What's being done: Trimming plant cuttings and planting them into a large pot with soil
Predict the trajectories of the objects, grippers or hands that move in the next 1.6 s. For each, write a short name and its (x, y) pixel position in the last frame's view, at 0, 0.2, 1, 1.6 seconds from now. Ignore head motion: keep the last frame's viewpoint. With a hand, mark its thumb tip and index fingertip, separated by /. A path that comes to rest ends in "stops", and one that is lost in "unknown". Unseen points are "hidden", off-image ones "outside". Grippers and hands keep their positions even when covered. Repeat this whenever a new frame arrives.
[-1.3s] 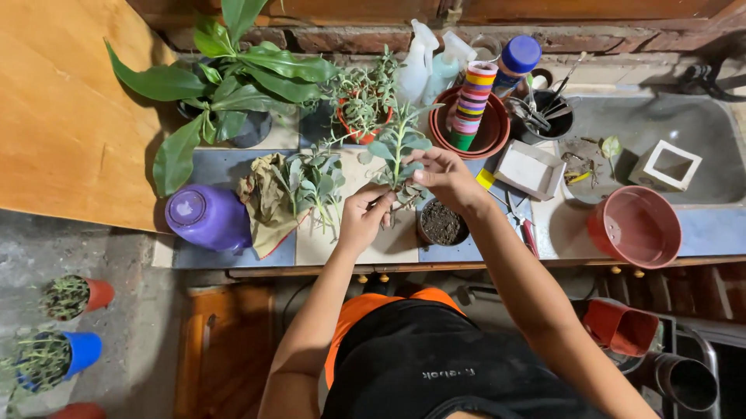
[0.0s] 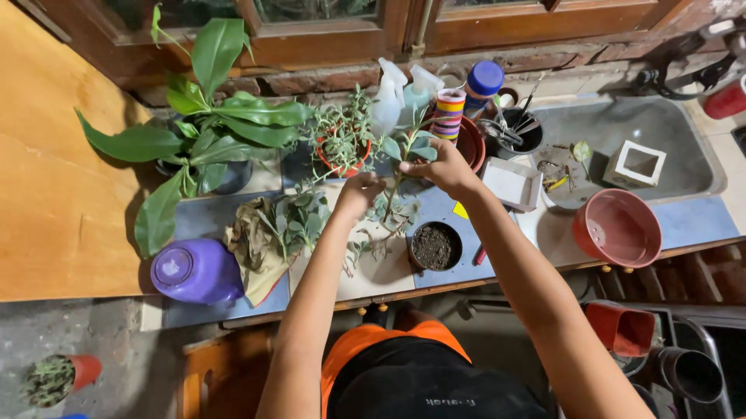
leafy succulent cutting with long stem: (407, 152) (418, 139) (426, 148) (463, 207)
left hand: (386, 185)/(380, 179) (398, 168)/(413, 178) (400, 177)/(399, 179) (402, 244)/(389, 234)
right hand: (395, 172)/(404, 160) (401, 160)/(410, 143) (407, 164)/(419, 151) (439, 222)/(451, 219)

